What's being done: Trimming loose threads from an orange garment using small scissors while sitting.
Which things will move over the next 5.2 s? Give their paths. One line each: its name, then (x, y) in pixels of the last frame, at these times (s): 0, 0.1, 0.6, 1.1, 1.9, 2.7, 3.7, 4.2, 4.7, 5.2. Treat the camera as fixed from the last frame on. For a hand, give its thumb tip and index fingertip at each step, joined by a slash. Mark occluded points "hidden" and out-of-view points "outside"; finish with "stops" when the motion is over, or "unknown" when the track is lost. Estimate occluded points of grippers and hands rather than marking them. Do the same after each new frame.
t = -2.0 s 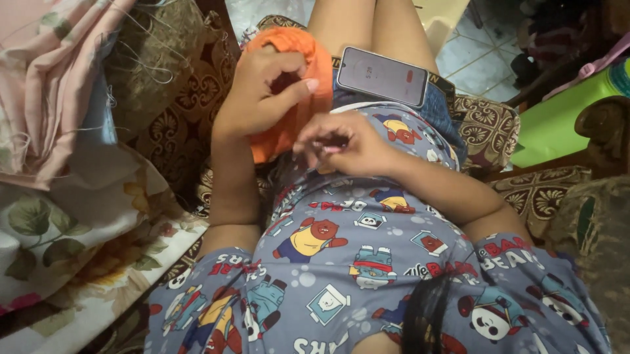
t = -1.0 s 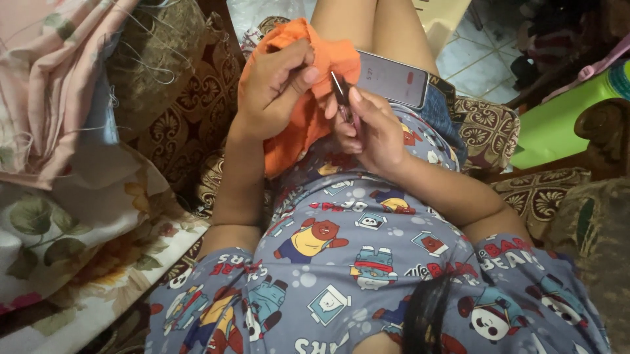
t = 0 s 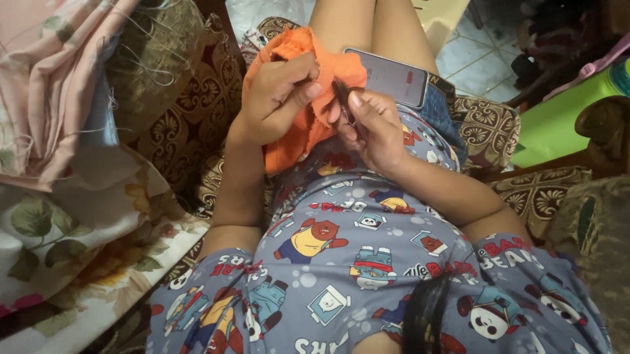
orange garment: (305, 108) (305, 108) (303, 114) (304, 114) (303, 117) (303, 121) (316, 110) (310, 105) (286, 75) (289, 80)
small pink-handled thread snips: (345, 101) (345, 102) (341, 102) (341, 101) (342, 105) (341, 109) (376, 90) (363, 82) (375, 68) (377, 74)
left hand: (318, 83)/(302, 95) (317, 84)/(305, 94) (317, 92)/(301, 100) (312, 94)/(297, 103) (311, 97)/(298, 106) (317, 100)/(299, 108) (311, 128)/(319, 119) (324, 65)/outside (356, 74)/(327, 65) (341, 62)/(332, 62)
right hand: (353, 97)/(332, 119) (353, 100)/(334, 121) (347, 103)/(339, 124) (350, 103)/(334, 123) (349, 108)/(333, 126) (350, 113)/(334, 130) (340, 90)/(350, 84) (330, 84)/(337, 81) (347, 69)/(352, 60) (343, 74)/(354, 71)

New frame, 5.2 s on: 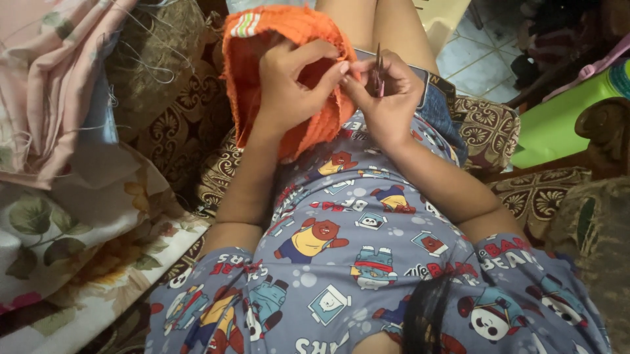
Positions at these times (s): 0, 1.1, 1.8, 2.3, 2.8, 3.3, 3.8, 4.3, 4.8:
orange garment: (290, 79) (294, 79) (303, 94) (306, 94) stops
small pink-handled thread snips: (379, 74) (376, 80) (384, 68) (347, 92) (345, 92) (346, 87) (355, 100) (350, 103) (348, 109)
left hand: (343, 61)/(333, 61) (347, 73)/(328, 69) (328, 80)/(312, 80) (321, 65)/(316, 74) (318, 65)/(313, 71) (325, 71)/(315, 78) (320, 62)/(314, 68) stops
right hand: (344, 73)/(355, 70) (344, 76)/(353, 78) (347, 69)/(361, 66) (359, 80)/(332, 112) (353, 83)/(339, 112) (351, 81)/(348, 112) (320, 117)/(327, 101) (315, 125)/(330, 108) (315, 128)/(326, 112)

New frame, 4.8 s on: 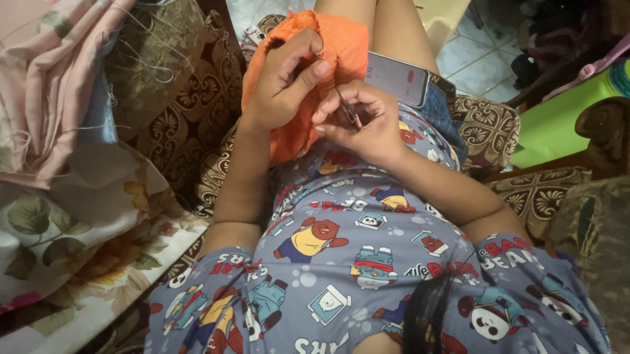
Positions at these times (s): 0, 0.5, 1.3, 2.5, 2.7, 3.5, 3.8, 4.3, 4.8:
small pink-handled thread snips: (348, 108) (352, 112) (344, 105) (343, 84) (344, 84) (345, 90) (344, 91) (346, 89) (389, 74)
left hand: (325, 61)/(317, 68) (326, 61)/(317, 69) (318, 56)/(315, 58) (321, 64)/(313, 73) (315, 64)/(312, 74) (314, 68)/(310, 77) (317, 71)/(313, 81) (322, 72)/(315, 85) (316, 87)/(318, 88)
right hand: (315, 128)/(327, 111) (330, 117)/(331, 116) (311, 134)/(327, 116) (348, 80)/(336, 104) (347, 80)/(334, 107) (352, 86)/(339, 111) (351, 83)/(338, 111) (350, 85)/(343, 112) (338, 92)/(371, 83)

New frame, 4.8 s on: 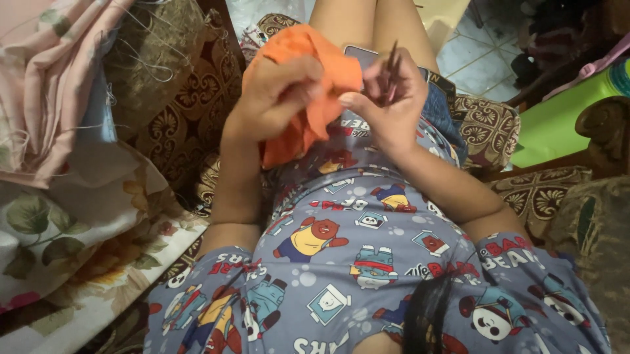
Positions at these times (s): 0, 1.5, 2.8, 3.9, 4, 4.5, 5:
orange garment: (310, 103) (295, 78) (299, 95) (305, 98) stops
small pink-handled thread snips: (389, 74) (377, 75) (341, 94) (348, 88) stops
left hand: (316, 87)/(318, 88) (365, 88)/(328, 67) (317, 60)/(311, 74) (323, 64)/(319, 73) (320, 63)/(316, 72) stops
right hand: (338, 92)/(371, 82) (352, 76)/(360, 72) (352, 87)/(328, 111) (352, 86)/(344, 112) (351, 86)/(343, 111) (352, 87)/(341, 111) (350, 88)/(338, 109)

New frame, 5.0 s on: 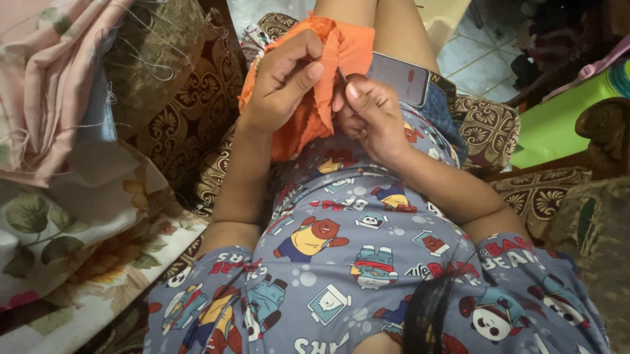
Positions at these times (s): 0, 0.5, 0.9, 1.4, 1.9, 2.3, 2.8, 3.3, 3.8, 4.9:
orange garment: (307, 98) (305, 98) (305, 100) (306, 100) (310, 101) (309, 101) (307, 93) (275, 102) (279, 105) (332, 69)
small pink-handled thread snips: (346, 87) (345, 86) (347, 92) (348, 95) (350, 91) (349, 87) (384, 67) (334, 58) (330, 61) (410, 59)
left hand: (319, 64)/(313, 73) (320, 69)/(314, 80) (318, 72)/(311, 79) (321, 71)/(314, 81) (325, 74)/(319, 82) (320, 76)/(315, 81) (347, 100)/(360, 78) (358, 150)/(380, 102) (342, 165)/(360, 130) (322, 79)/(320, 68)
right hand: (351, 88)/(339, 109) (350, 91)/(344, 114) (353, 96)/(341, 117) (355, 94)/(341, 115) (356, 90)/(347, 116) (353, 89)/(347, 117) (351, 83)/(361, 74) (308, 78)/(310, 63) (293, 77)/(297, 63) (377, 54)/(374, 56)

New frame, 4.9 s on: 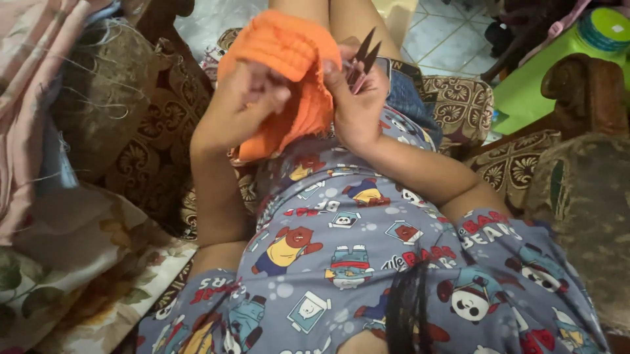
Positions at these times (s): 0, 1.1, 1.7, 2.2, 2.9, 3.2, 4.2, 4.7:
orange garment: (285, 84) (272, 92) (275, 104) (264, 109) stops
small pink-handled thread snips: (361, 63) (345, 79) (344, 59) (302, 101) (298, 100) (295, 98) stops
left hand: (282, 93)/(280, 82) (317, 89)/(288, 84) (286, 92)/(267, 112) (275, 80)/(264, 102) (277, 85)/(272, 107) (281, 91)/(263, 111) (276, 93)/(262, 113) (275, 96)/(263, 111)
right hand: (327, 63)/(327, 64) (311, 84)/(316, 72) (298, 86)/(312, 65) (314, 95)/(298, 128) (305, 94)/(295, 124) (302, 95)/(304, 123) stops

